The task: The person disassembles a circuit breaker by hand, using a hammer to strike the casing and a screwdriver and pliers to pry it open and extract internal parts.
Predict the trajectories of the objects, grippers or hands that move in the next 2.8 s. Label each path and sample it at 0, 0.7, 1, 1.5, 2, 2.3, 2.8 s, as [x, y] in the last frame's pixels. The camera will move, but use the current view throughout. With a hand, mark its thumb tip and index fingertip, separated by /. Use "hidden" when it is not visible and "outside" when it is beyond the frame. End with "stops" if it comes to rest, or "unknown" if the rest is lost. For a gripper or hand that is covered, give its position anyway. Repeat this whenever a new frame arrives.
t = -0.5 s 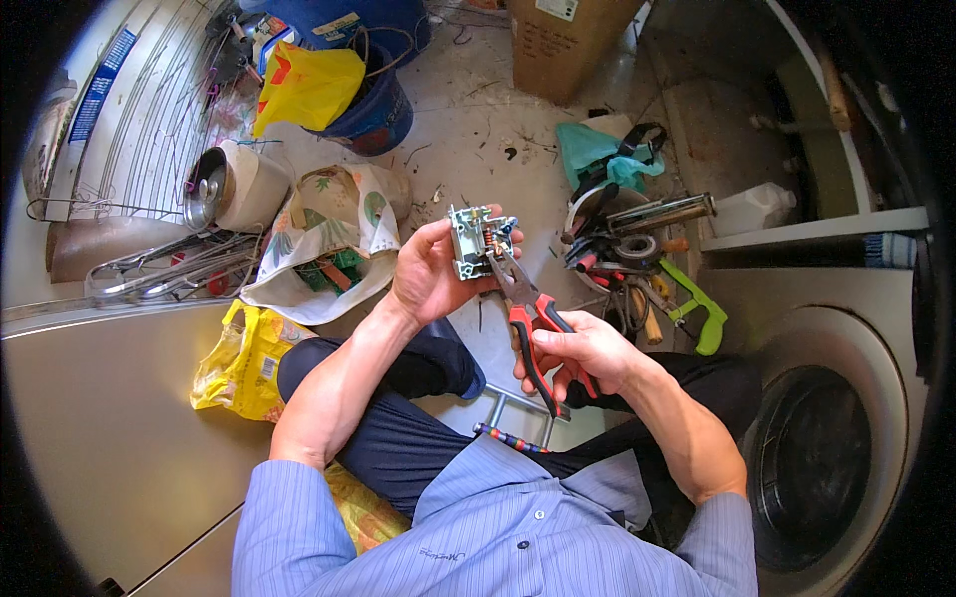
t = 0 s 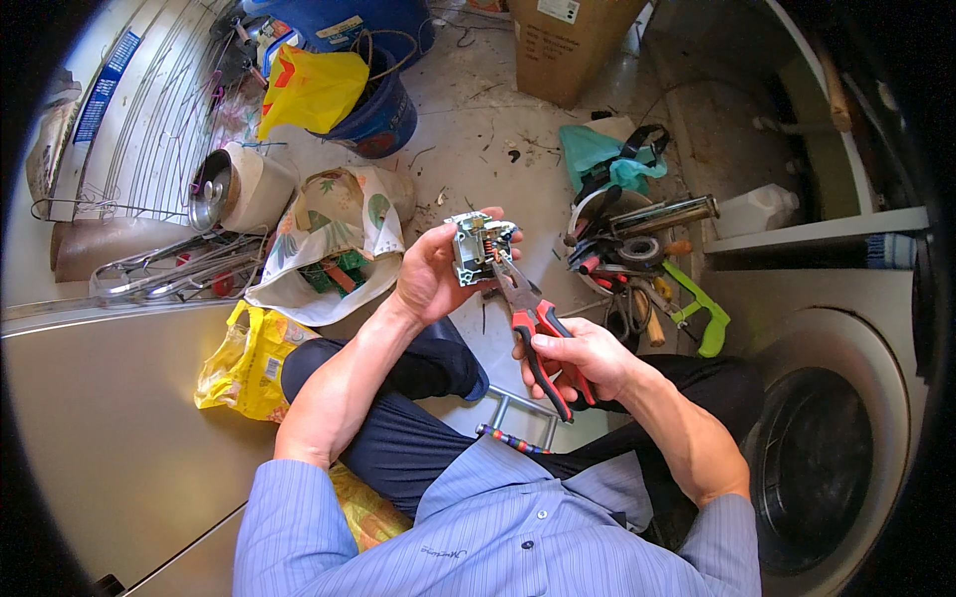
red and black pliers: [535, 321] [539, 325] [543, 329] [543, 327] [537, 324] [542, 325] [555, 319]
left hand: [456, 224]/[500, 212] [480, 271]/[503, 215] [480, 281]/[503, 219] [468, 258]/[494, 212] [470, 247]/[494, 220] [479, 263]/[494, 216] [464, 260]/[486, 212]
right hand: [534, 339]/[523, 355] [539, 341]/[528, 353] [539, 332]/[530, 358] [537, 332]/[538, 351] [532, 338]/[531, 343] [535, 331]/[533, 345] [545, 323]/[555, 349]

